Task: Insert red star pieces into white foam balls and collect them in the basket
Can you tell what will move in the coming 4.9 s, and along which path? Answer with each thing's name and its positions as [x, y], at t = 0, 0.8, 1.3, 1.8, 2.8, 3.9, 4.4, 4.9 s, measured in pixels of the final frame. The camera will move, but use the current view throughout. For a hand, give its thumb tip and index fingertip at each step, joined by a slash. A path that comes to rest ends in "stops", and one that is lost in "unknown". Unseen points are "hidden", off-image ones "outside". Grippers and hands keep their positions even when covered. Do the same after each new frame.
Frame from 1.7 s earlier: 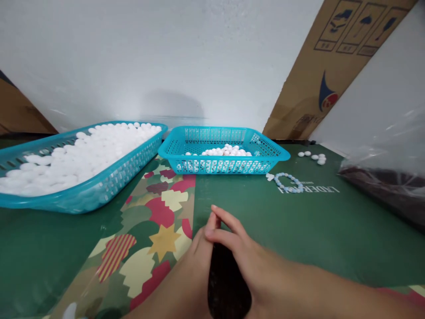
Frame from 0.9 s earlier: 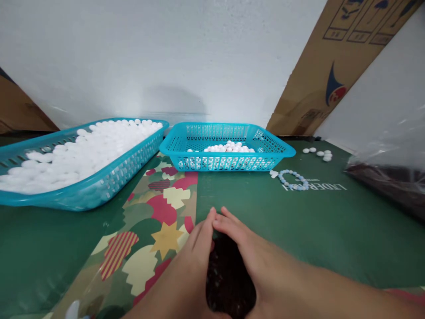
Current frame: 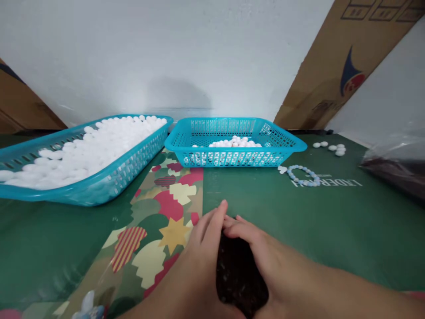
pile of dark red star pieces: [239, 275] [240, 278] [245, 278] [245, 278] [245, 273] [245, 269] [236, 268] [236, 268]
left hand: [245, 318]/[223, 204] [216, 316]/[228, 210] [191, 315]/[211, 206] unknown

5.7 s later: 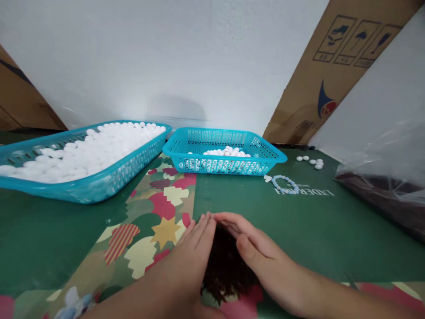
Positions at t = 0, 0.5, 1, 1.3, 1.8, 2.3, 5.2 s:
pile of dark red star pieces: [226, 264] [219, 264] [225, 265] [227, 264] [229, 269] [228, 272] [219, 280]
left hand: [224, 311]/[218, 219] [231, 279]/[233, 240] [240, 276]/[241, 241] [249, 282]/[244, 237] [253, 280]/[254, 242] [251, 311]/[247, 232] unknown
right hand: [233, 232]/[208, 219] [213, 247]/[202, 217] [219, 231]/[210, 216] [219, 229]/[217, 221] [219, 218]/[217, 217] [224, 212]/[216, 219] outside/[196, 241]

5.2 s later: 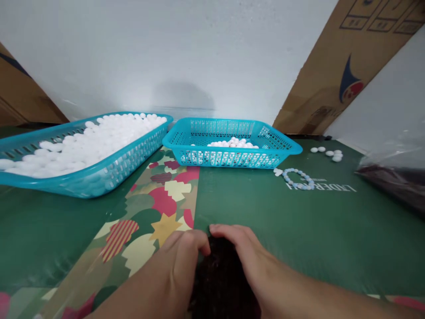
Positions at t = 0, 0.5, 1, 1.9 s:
right hand: outside/[198, 241] outside/[202, 233] outside/[205, 234] outside/[206, 233]

